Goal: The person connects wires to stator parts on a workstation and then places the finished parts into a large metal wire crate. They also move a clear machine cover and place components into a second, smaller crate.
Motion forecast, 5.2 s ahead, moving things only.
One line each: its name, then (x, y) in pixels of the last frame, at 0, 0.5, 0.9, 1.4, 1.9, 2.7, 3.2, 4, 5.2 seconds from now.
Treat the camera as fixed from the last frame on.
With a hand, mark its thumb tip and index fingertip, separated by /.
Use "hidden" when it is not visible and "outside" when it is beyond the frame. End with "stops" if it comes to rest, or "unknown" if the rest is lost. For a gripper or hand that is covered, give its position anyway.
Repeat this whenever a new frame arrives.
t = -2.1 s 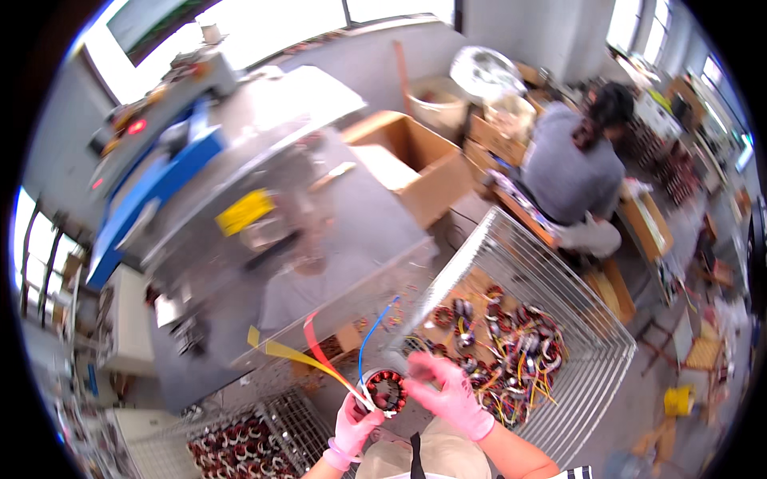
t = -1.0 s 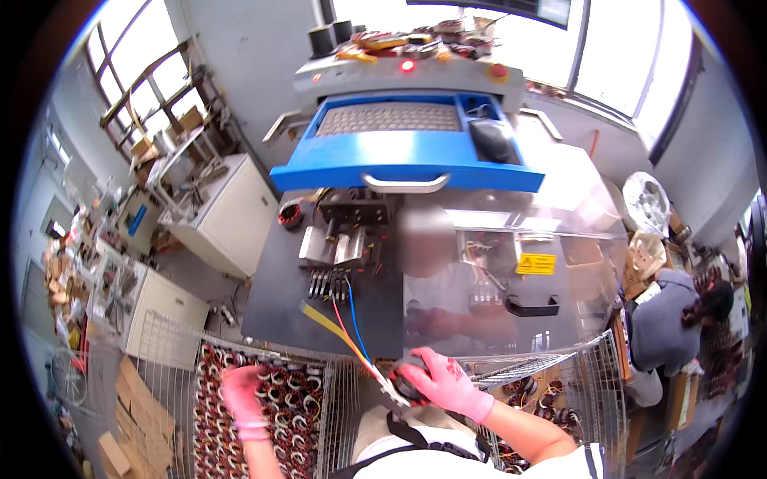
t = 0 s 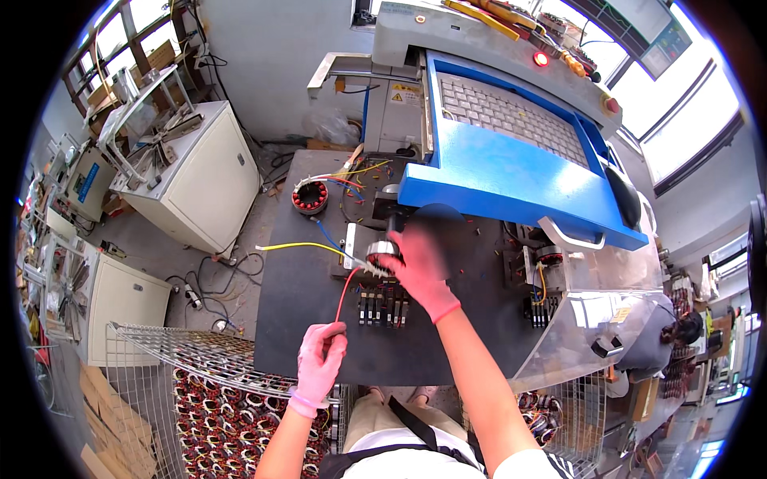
red-wound stator with colored leads: (383, 256) (391, 232) stops
clear machine cover with yellow label: (593, 314) (593, 314) (593, 314) (593, 314) (593, 314) (593, 314) (593, 314) (593, 314) (495, 322)
left hand: (341, 339)/(341, 328) (362, 318)/(357, 303) (383, 350)/(381, 325) (377, 347)/(379, 327) (327, 252)/(361, 245) (372, 349)/(367, 324) (311, 274)/(324, 266) (365, 347)/(360, 323) (352, 417)/(341, 410)
right hand: (381, 261)/(392, 240) (376, 271)/(381, 266) (380, 285)/(382, 286) (377, 286)/(378, 282) (368, 255)/(355, 277) (370, 288)/(378, 284) (353, 272)/(342, 291) (369, 293)/(373, 288) (566, 372)/(558, 368)

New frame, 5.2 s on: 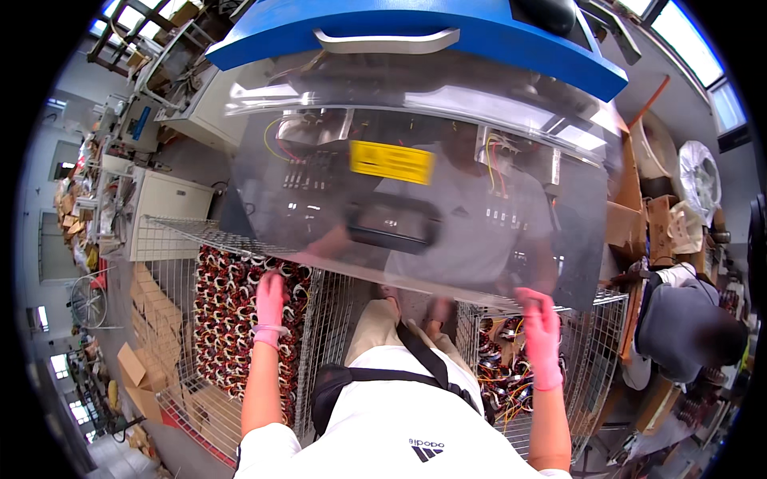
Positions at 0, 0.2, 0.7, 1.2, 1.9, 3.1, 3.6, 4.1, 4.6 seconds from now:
red-wound stator with colored leads: (524, 135) (524, 135) (524, 135) (514, 133) (407, 352) (249, 321) (252, 250) (256, 249) hidden
clear machine cover with yellow label: (401, 192) (297, 166) (268, 167) stops
left hand: (280, 284)/(279, 277) (344, 334)/(344, 328) (485, 274)/(492, 242) (498, 255)/(501, 221) (373, 331)/(423, 317) (248, 371)/(253, 356) (315, 367)/(325, 356) (289, 352)/(301, 344) (283, 361)/(292, 351)
right hand: (522, 303)/(517, 295) (400, 286)/(404, 280) (425, 244)/(434, 224) (520, 149)/(524, 125) (418, 284)/(408, 277) (251, 329)/(250, 320) (257, 259)/(253, 254) (261, 260)/(257, 255) (302, 296)/(300, 288)

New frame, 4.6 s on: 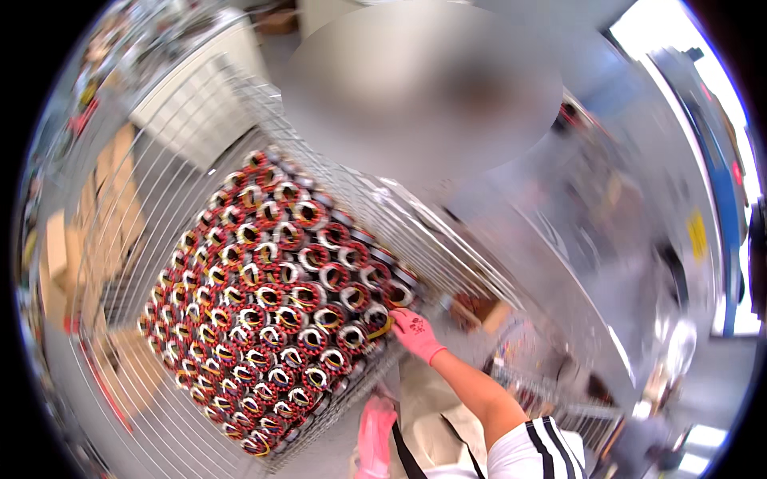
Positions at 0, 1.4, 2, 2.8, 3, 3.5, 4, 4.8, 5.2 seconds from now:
red-wound stator with colored leads: hidden (505, 414) (576, 478) (621, 453) (640, 431) (667, 365) (670, 305) stops
left hand: (370, 416)/(375, 399) (555, 416)/(569, 399) (586, 461)/(569, 457) (533, 394)/(522, 383) (627, 412)/(624, 393) (658, 363)/(652, 359) (645, 341)/(644, 333) (606, 368)/(617, 349) (650, 336)/(649, 322)
right hand: (396, 326)/(394, 313) (499, 413)/(502, 415) outside/(575, 462) (626, 452)/(627, 437) (642, 429)/(644, 416) (658, 363)/(666, 352) (666, 307)/(673, 297) (644, 331)/(645, 328) (647, 332)/(646, 330)

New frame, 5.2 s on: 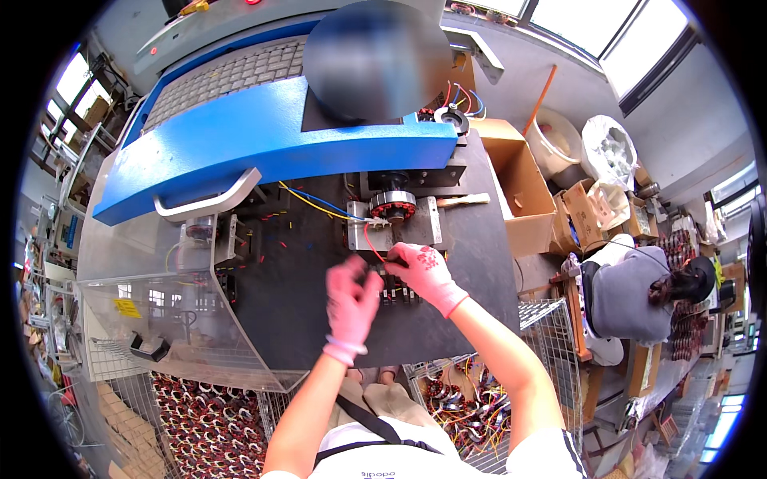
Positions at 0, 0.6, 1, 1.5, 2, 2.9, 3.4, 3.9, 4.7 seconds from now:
clear machine cover with yellow label: (170, 311) (170, 311) (170, 311) (170, 311) (170, 311) (170, 311) (170, 311) (286, 309) (355, 313)
left hand: (369, 279)/(361, 262) (383, 314)/(379, 297) (386, 330)/(380, 302) (359, 273)/(352, 261) (402, 320)/(394, 294) (384, 330)/(377, 302) (385, 374)/(383, 354) (265, 411)/(268, 406) (221, 333)/(207, 313)
right hand: (386, 265)/(391, 259) (380, 253)/(381, 255) (387, 265)/(390, 261) (383, 271)/(387, 264) (365, 253)/(360, 265) (374, 268)/(380, 264) (298, 373)/(293, 337) (419, 375)/(413, 372) (419, 372)/(417, 337)

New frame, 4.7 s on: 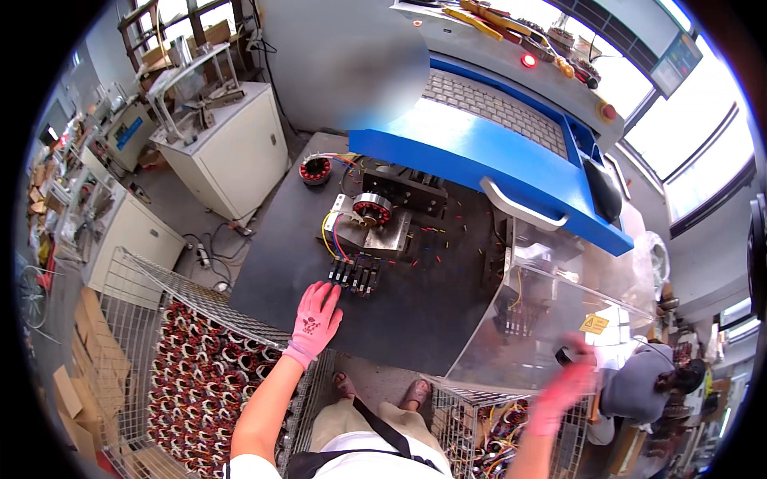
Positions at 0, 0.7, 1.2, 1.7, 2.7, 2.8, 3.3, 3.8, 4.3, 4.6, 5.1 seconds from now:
red-wound stator with colored leads: (372, 208) (376, 208) (323, 390) (301, 452) (235, 347) (234, 348) (239, 346) (230, 350) hidden hidden hidden
clear machine cover with yellow label: (557, 323) (552, 338) stops
left hand: (338, 312)/(337, 288) (354, 308)/(354, 284) (283, 376)/(331, 361) (276, 450)/(302, 427) (302, 473)/(307, 463) (308, 469)/(313, 459) (292, 455)/(298, 446) (289, 459)/(292, 447) (322, 441)/(323, 426) (441, 437)/(439, 414) (481, 412)/(486, 394)
right hand: (572, 371)/(573, 349) (379, 210)/(384, 190) (326, 335)/(324, 324) (284, 428)/(279, 420) (242, 362)/(242, 354) (241, 360)/(240, 353) (245, 360)/(245, 353) (241, 366)/(236, 356) (426, 415)/(429, 412) (499, 467)/(494, 467) (469, 439)/(464, 440)

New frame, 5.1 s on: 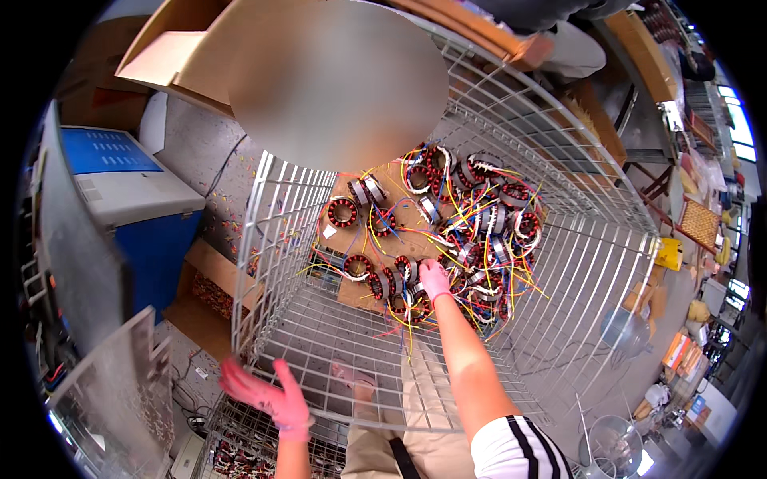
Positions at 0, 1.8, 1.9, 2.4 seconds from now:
red-wound stator with colored leads: (424, 275) outside outside outside
left hand: (275, 363)/(230, 358) outside outside outside
right hand: (417, 263)/(420, 266) outside outside outside

